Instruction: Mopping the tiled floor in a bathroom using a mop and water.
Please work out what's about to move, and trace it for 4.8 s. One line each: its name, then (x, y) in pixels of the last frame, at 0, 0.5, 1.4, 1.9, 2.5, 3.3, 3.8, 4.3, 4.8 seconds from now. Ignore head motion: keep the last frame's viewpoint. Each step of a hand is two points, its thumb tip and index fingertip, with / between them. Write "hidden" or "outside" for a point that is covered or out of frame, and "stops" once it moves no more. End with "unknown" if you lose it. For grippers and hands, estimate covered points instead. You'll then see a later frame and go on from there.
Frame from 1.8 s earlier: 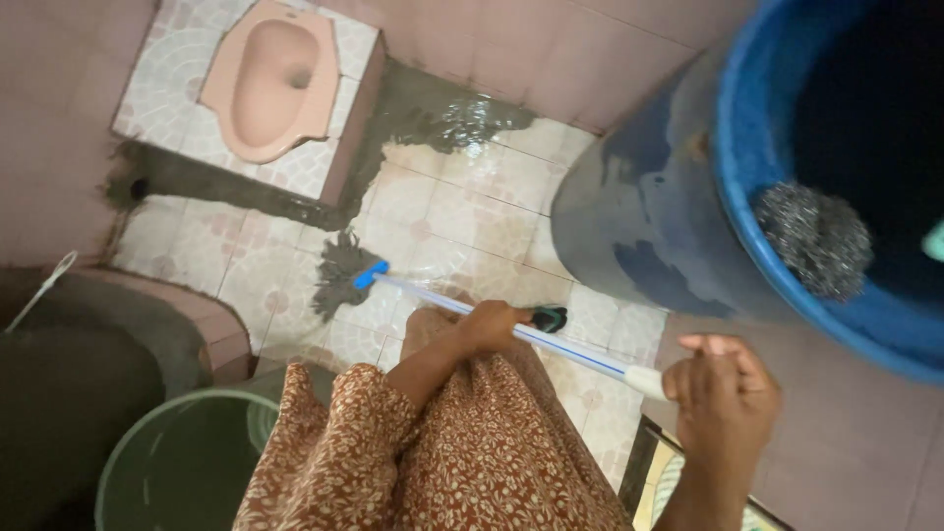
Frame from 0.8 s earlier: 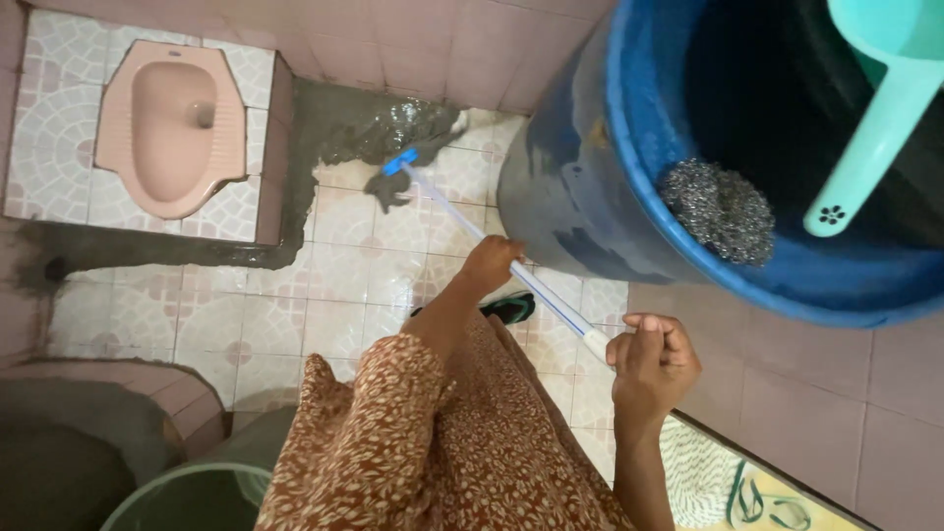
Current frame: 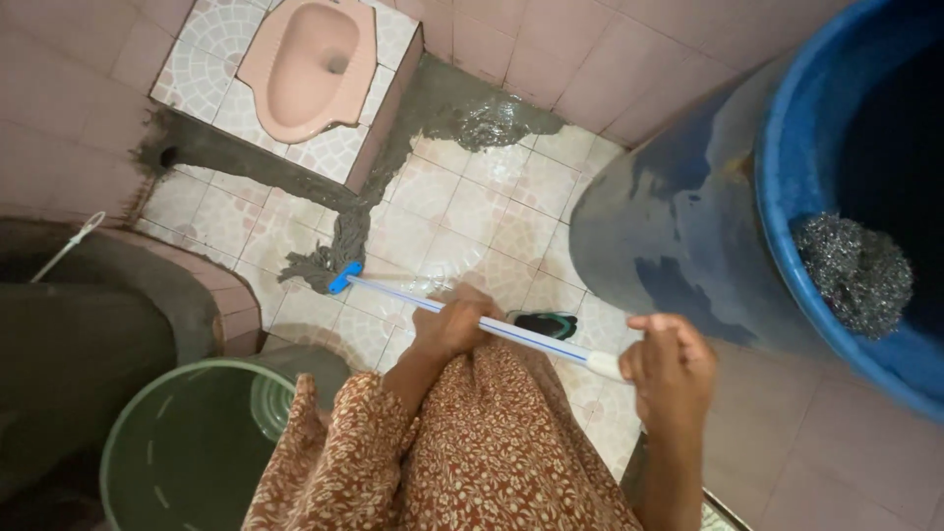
string mop with blue and white handle: (443, 307) (566, 298) (564, 244) (471, 322) (553, 308) (589, 242) (479, 294) (484, 317) (608, 282)
left hand: (492, 336)/(498, 321) (591, 336)/(604, 332) (586, 272)/(580, 271) (502, 334)/(505, 328) (588, 341)/(583, 333) (597, 271)/(606, 269) (521, 309)/(514, 306) (534, 338)/(531, 341) (624, 316)/(630, 311)
right hand: (658, 321)/(637, 328) (886, 451)/(840, 440) (766, 356)/(738, 359) (690, 334)/(669, 339) (835, 419)/(803, 415) (784, 376)/(759, 377) (707, 340)/(684, 346) (753, 384)/(724, 388) (909, 488)/(854, 482)

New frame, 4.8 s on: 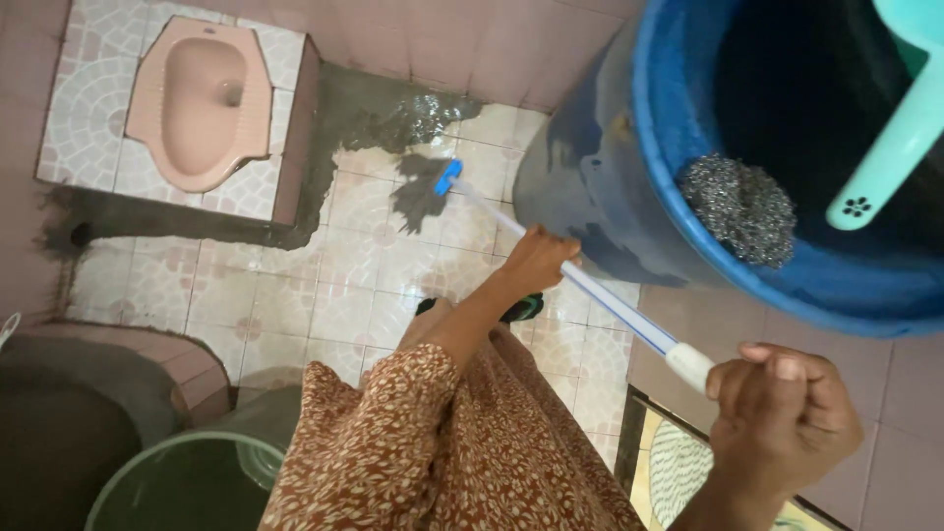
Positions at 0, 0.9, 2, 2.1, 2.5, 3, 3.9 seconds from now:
string mop with blue and white handle: (527, 236) (442, 277) (509, 292) (527, 272) (530, 230) (434, 269) (463, 334)
left hand: (564, 269)/(568, 263) (489, 282)/(488, 281) (569, 311)/(568, 305) (585, 295)/(578, 291) (567, 260)/(559, 251) (485, 275)/(480, 276) (527, 343)/(519, 338)
right hand: (789, 355)/(748, 364) (642, 297)/(622, 307) (843, 430)/(792, 434) (805, 422)/(766, 418) (656, 341)/(639, 342) (636, 307)/(616, 317) (754, 421)/(719, 413)

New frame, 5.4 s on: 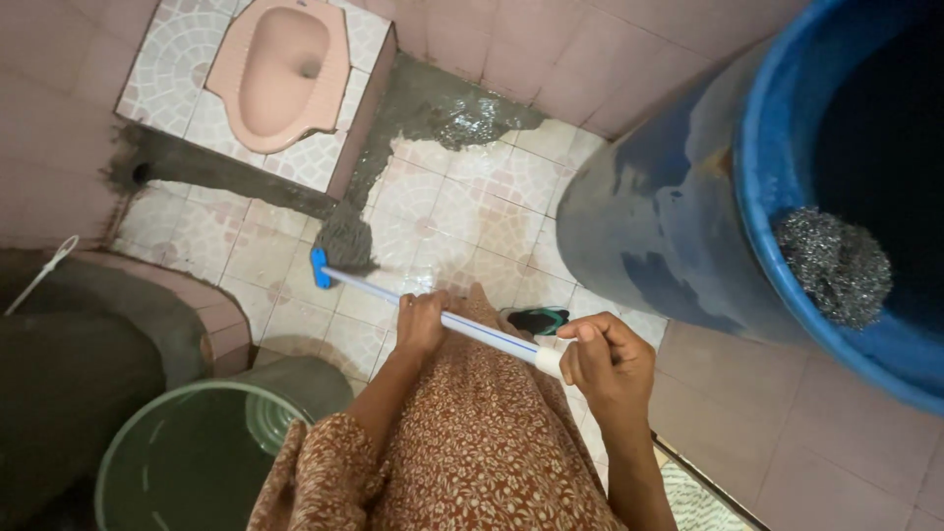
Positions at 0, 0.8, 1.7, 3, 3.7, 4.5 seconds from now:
string mop with blue and white handle: (407, 304) (578, 277) (534, 242) (336, 357) (399, 398) (239, 329)
left hand: (451, 314)/(450, 312) (602, 307)/(600, 303) (568, 263)/(561, 262) (417, 329)/(404, 332) (467, 375)/(461, 379) (321, 308)/(308, 305)
right hand: (589, 324)/(567, 334) (831, 415)/(793, 413) (721, 353)/(696, 357) (520, 372)/(503, 384) (547, 475)/(536, 480) (317, 376)/(316, 379)

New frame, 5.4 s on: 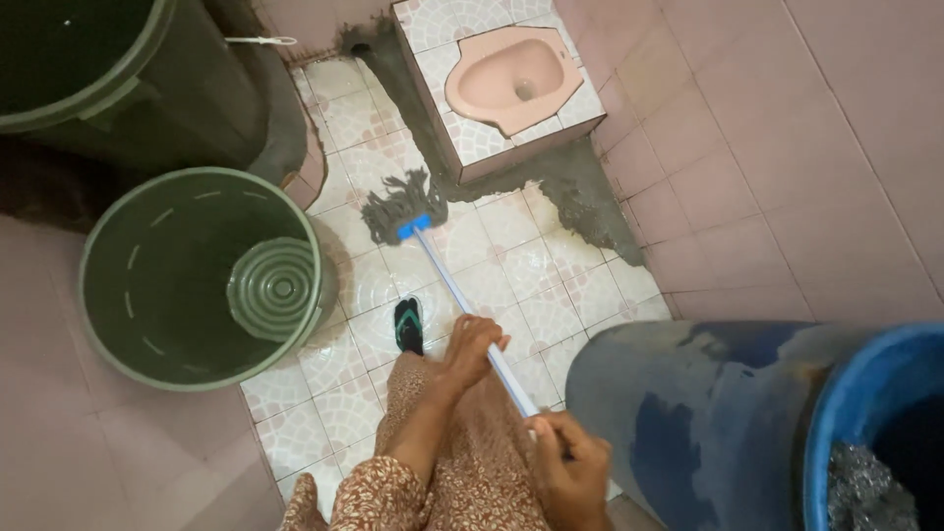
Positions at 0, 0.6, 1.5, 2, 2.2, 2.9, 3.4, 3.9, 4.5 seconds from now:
string mop with blue and white handle: (465, 307) (366, 170) (448, 324) (418, 233) (392, 182) (366, 143) (456, 262) (424, 193) (355, 190)
left hand: (506, 339)/(496, 348) (418, 212)/(407, 202) (504, 357)/(490, 352) (462, 263)/(452, 261) (442, 215)/(432, 213) (424, 183)/(422, 170) (511, 288)/(500, 292) (459, 224)/(462, 212) (414, 217)/(412, 211)
right hand: (538, 424)/(528, 427) (421, 253)/(419, 257) (540, 426)/(528, 426) (475, 302)/(473, 304) (447, 244)/(446, 248) (436, 200)/(429, 204) (508, 351)/(499, 351) (464, 284)/(462, 287) (449, 288)/(441, 289)

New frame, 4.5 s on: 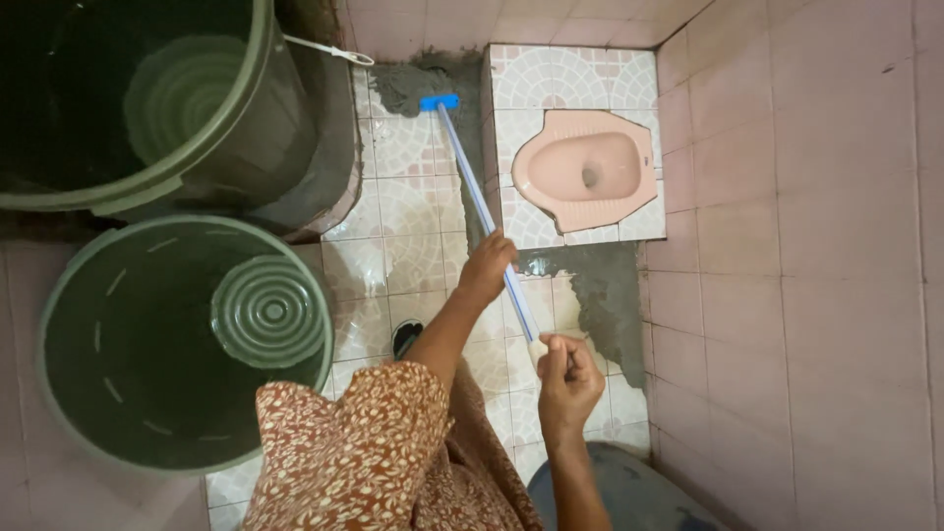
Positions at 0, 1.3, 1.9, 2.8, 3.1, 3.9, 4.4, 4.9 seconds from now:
string mop with blue and white handle: (485, 221) (515, 269) (505, 241) (456, 323) (439, 237) (490, 272) (525, 385) (561, 445)
left hand: (513, 261)/(514, 256) (517, 308)/(537, 295) (524, 277)/(524, 277) (491, 350)/(480, 355) (473, 277)/(462, 279) (518, 311)/(505, 304) (551, 420)/(528, 416) (580, 491)/(565, 486)
right hand: (557, 341)/(545, 339) (563, 393)/(555, 391) (568, 348)/(555, 347) (508, 458)/(503, 454) (469, 349)/(466, 347) (556, 370)/(542, 369) (598, 520)/(581, 506) outside

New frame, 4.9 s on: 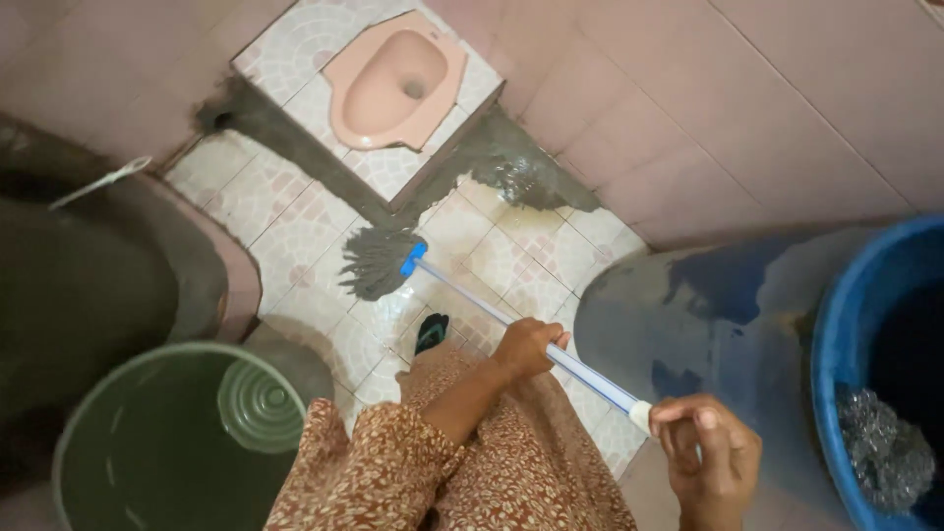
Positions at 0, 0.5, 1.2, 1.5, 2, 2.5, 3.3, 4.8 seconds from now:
string mop with blue and white handle: (506, 322) (575, 257) (542, 316) (530, 335) (664, 351) (745, 313) (572, 328) (692, 462)
left hand: (567, 335)/(554, 341) (599, 294)/(587, 294) (566, 348)/(565, 344) (567, 361)/(557, 355) (673, 396)/(674, 390) (731, 357)/(719, 353) (586, 356)/(583, 353) (716, 473)/(703, 463)
right hand: (707, 414)/(664, 415) (635, 364)/(616, 371) (782, 373)/(752, 380) (756, 419)/(732, 421) outside/(916, 516) (877, 476)/(844, 472) (816, 415)/(786, 418) outside

